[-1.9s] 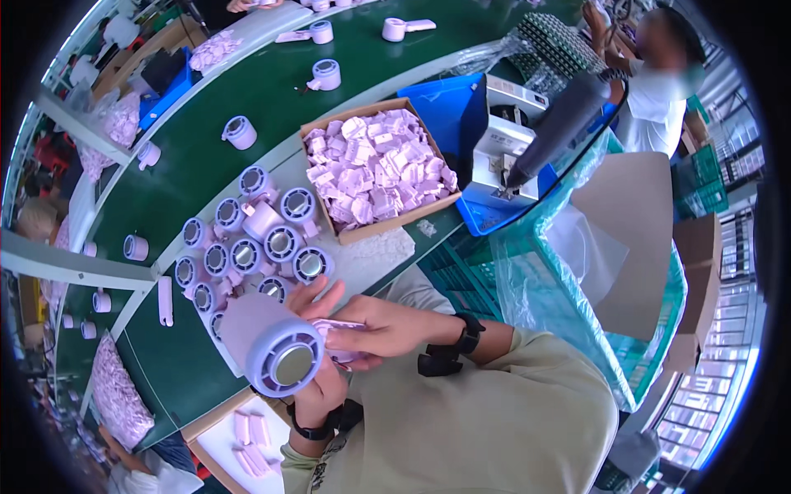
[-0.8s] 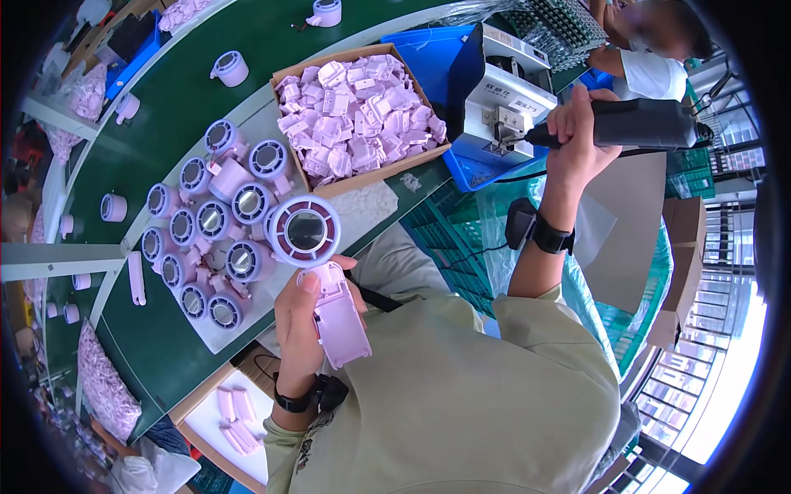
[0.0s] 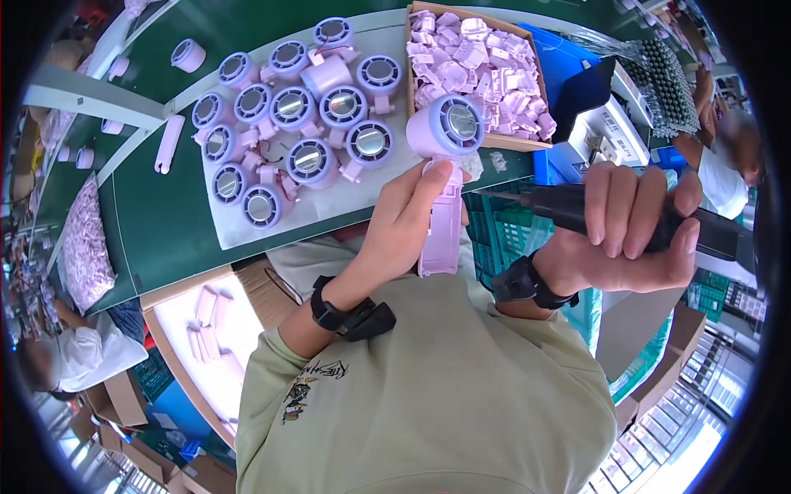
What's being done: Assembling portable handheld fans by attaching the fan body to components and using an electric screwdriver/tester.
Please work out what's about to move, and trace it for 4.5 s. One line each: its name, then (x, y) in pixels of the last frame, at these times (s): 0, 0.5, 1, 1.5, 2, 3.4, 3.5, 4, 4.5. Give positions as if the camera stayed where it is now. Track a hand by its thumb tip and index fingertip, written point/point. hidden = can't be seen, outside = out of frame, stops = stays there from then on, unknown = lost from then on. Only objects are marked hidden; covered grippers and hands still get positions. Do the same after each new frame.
lilac handheld fan with open handle: (444, 173) (450, 166) (440, 166) (426, 94) outside outside stops
black electric screwdriver: (637, 222) (620, 216) (611, 221) (663, 205) (619, 78) stops
round lilac fan head: hidden hidden hidden hidden hidden outside hidden (423, 173) (416, 168)
pink handle shell: hidden hidden hidden hidden hidden (233, 297) (232, 304) (222, 302) (181, 195)
pink handle shell: hidden hidden hidden hidden hidden (223, 289) (221, 298) (222, 296) (177, 182)
left hand: (441, 161)/(464, 184) (444, 162)/(466, 181) (421, 166)/(457, 183) (423, 68)/(438, 101) outside (243, 315)/(209, 292) (243, 319)/(208, 299) (235, 313)/(207, 298) (185, 213)/(160, 185)
right hand: (693, 233)/(683, 207) (658, 216)/(644, 185) (650, 230)/(657, 173) (698, 223)/(689, 151) (603, 193)/(623, 180) unknown

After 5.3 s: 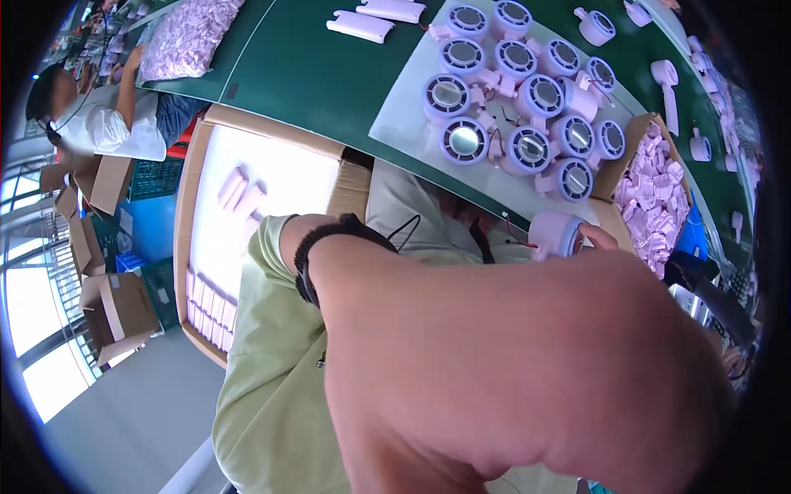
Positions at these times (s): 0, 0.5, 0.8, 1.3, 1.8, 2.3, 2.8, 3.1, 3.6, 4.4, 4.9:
round lilac fan head: (555, 235) (563, 235) (565, 241) (501, 161) (388, 64) (423, 61) (411, 70) (415, 65) (422, 66) stops
round lilac fan head: hidden hidden hidden hidden (646, 76) (646, 76) (646, 76) (646, 76) (651, 58) (351, 44) (379, 47)
round lilac fan head: hidden hidden hidden hidden (718, 178) (718, 178) (711, 189) (709, 89) hidden hidden hidden
left hand: (640, 405)/(668, 359) (576, 481)/(638, 452) (564, 493)/(638, 476) (402, 475)/(424, 478) (358, 103)/(349, 84) (408, 107)/(389, 74) (368, 117)/(356, 101) (374, 112)/(360, 96) (390, 113)/(376, 94) (426, 108)/(392, 72) (400, 69)/(364, 41)
right hand: (554, 264)/(581, 230) (557, 260)/(589, 230) (559, 261)/(590, 232) (529, 250)/(562, 204) (399, 85)/(395, 43) (669, 73)/(677, 69) (704, 178)/(715, 188) (702, 94)/(719, 98) (648, 64)/(653, 42) (374, 59)/(337, 27) (404, 62)/(373, 28)

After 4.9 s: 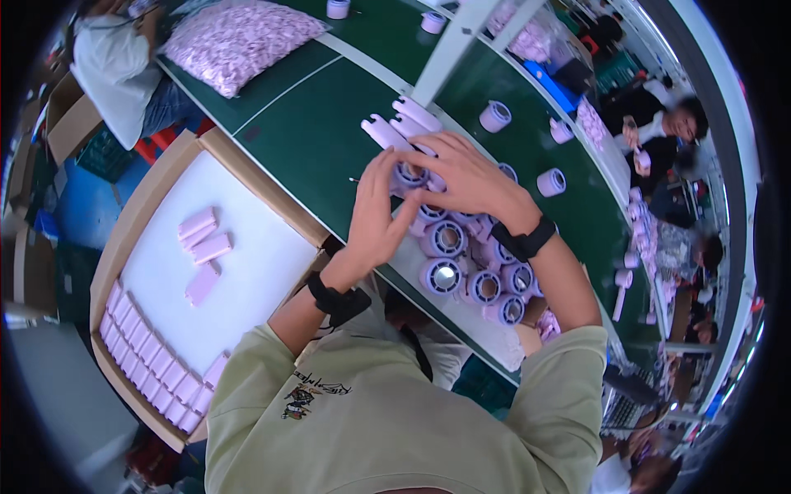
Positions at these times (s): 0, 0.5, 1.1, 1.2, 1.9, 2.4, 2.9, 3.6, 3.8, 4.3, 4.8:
round lilac fan head: hidden hidden hidden hidden (606, 254) (606, 254) (606, 254) (606, 254) (606, 254) (606, 254) (590, 233)
left hand: (418, 198)/(400, 161) (417, 180)/(413, 147) (489, 359)/(509, 342) (503, 361)/(525, 343) (505, 345)/(522, 340) (501, 342)/(516, 338) (502, 343)/(512, 340) (505, 344)/(513, 338) (502, 353)/(515, 347) (499, 358)/(523, 340) (373, 233)/(380, 209)
right hand: (422, 193)/(412, 155) (580, 380)/(581, 372) (624, 373)/(620, 367) (639, 375)/(630, 374) (537, 367)/(533, 379) (490, 366)/(485, 374) (514, 388)/(496, 407) (397, 455)/(389, 457) (367, 457)/(369, 459) (635, 282)/(622, 282) (583, 227)/(591, 218)

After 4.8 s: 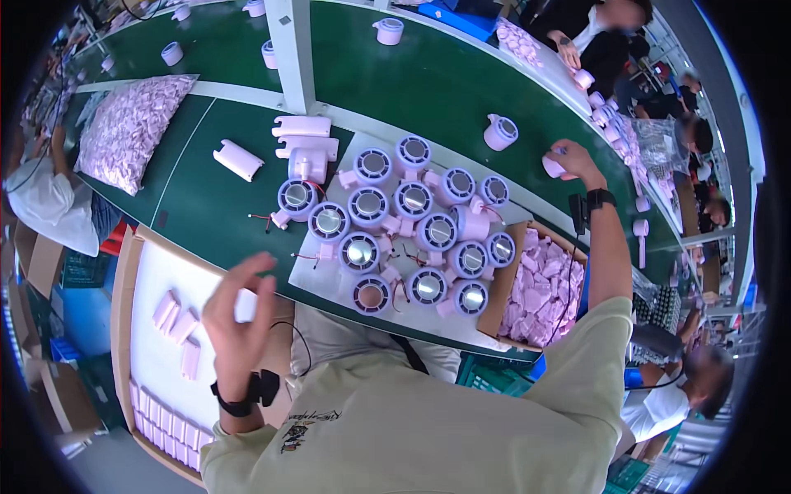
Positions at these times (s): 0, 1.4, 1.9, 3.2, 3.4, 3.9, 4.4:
round lilac fan head: (308, 165) (308, 165) (308, 165) (332, 131) (355, 106) (338, 112) (336, 114)
round lilac fan head: (501, 132) (521, 333) (456, 337) (428, 345) (426, 358) (426, 358) (396, 339)
round lilac fan head: (556, 162) hidden hidden (452, 321) (457, 337) (457, 332) (452, 341)
left hand: (272, 284)/(265, 260) (301, 221)/(290, 184) (298, 216)/(286, 175) (327, 147)/(318, 136) (344, 123)/(338, 112) (345, 140)/(341, 124) (384, 352)/(399, 337)
right hand: (545, 160)/(552, 145) (500, 362)/(554, 288) (453, 355)/(470, 320) (442, 346)/(436, 311) (447, 351)/(452, 321) (443, 344)/(449, 319) (438, 350)/(458, 325)

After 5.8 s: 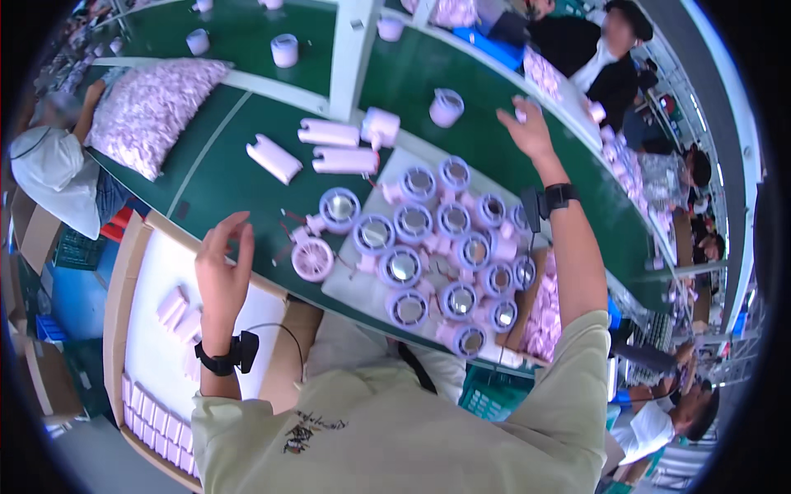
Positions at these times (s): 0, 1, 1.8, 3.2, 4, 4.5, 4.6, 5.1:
round lilac fan head: (524, 112) (535, 113) (528, 371) (527, 349) (533, 323) (535, 339) (535, 342) (535, 374)
pink handle shell: (273, 158) (262, 175) (241, 217) (515, 399) (532, 387) (520, 396) (519, 399) (548, 420)
small pink plastic cover: hidden hidden hidden (562, 351) (550, 373) (515, 368) (512, 371) (512, 364)
left hand: (244, 247)/(235, 221) (259, 203)/(268, 159) (247, 224)/(227, 198) (509, 375)/(511, 377) (513, 369)/(526, 354) (506, 379)/(517, 370) (506, 381)/(516, 373) (531, 399)/(550, 387)
right hand: (494, 111)/(511, 97) (530, 115)/(542, 106) (515, 396)/(554, 357) (553, 359)/(566, 345) (541, 383)/(545, 373) (512, 387)/(528, 375) (509, 391)/(525, 378) (512, 402)/(516, 392)

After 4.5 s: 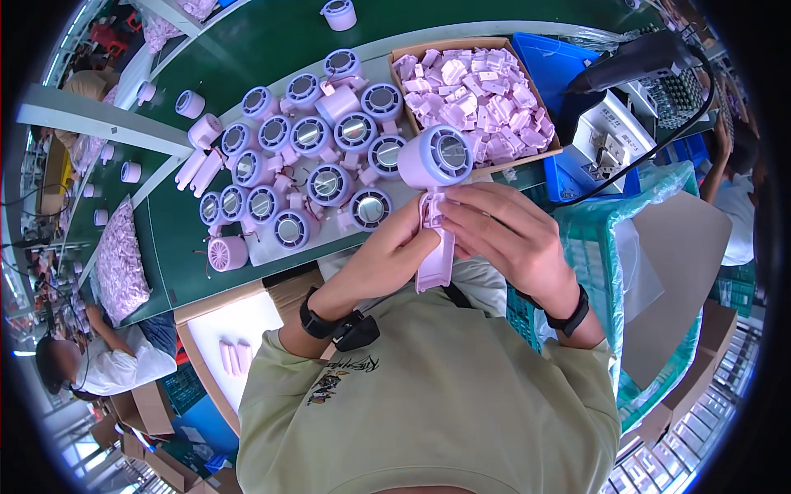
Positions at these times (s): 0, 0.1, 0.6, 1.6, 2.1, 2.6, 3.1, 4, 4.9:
black electric screwdriver: (628, 62) (628, 62) (628, 62) (708, 218) (692, 180) (661, 260) (643, 264) (648, 269) (621, 291)
round lilac fan head: (436, 158) (441, 161) (443, 204) (375, 120) (466, 178) (502, 155) (509, 160) (525, 166) (499, 160)
pink handle shell: (435, 247) (437, 252) (472, 269) (390, 233) (439, 261) (487, 243) (490, 256) (491, 266) (490, 269)
small pink plastic cover: (434, 210) (435, 215) (421, 208) (389, 193) (452, 232) (496, 210) (500, 217) (505, 230) hidden
left hand: (444, 228)/(462, 207) (446, 230)/(465, 211) (472, 241)/(499, 206) (364, 160)/(424, 173) (445, 202)/(472, 226) (493, 177)/(511, 208) (496, 191)/(515, 212) (497, 186)/(536, 222) (487, 192)/(510, 212)
right hand: (461, 233)/(454, 209) (462, 239)/(455, 214) (468, 254)/(470, 236) (701, 173)/(703, 167) (673, 139)/(675, 137) (723, 273)/(714, 241) (699, 272)/(697, 231) (714, 271)/(716, 238) (704, 325)/(683, 287)

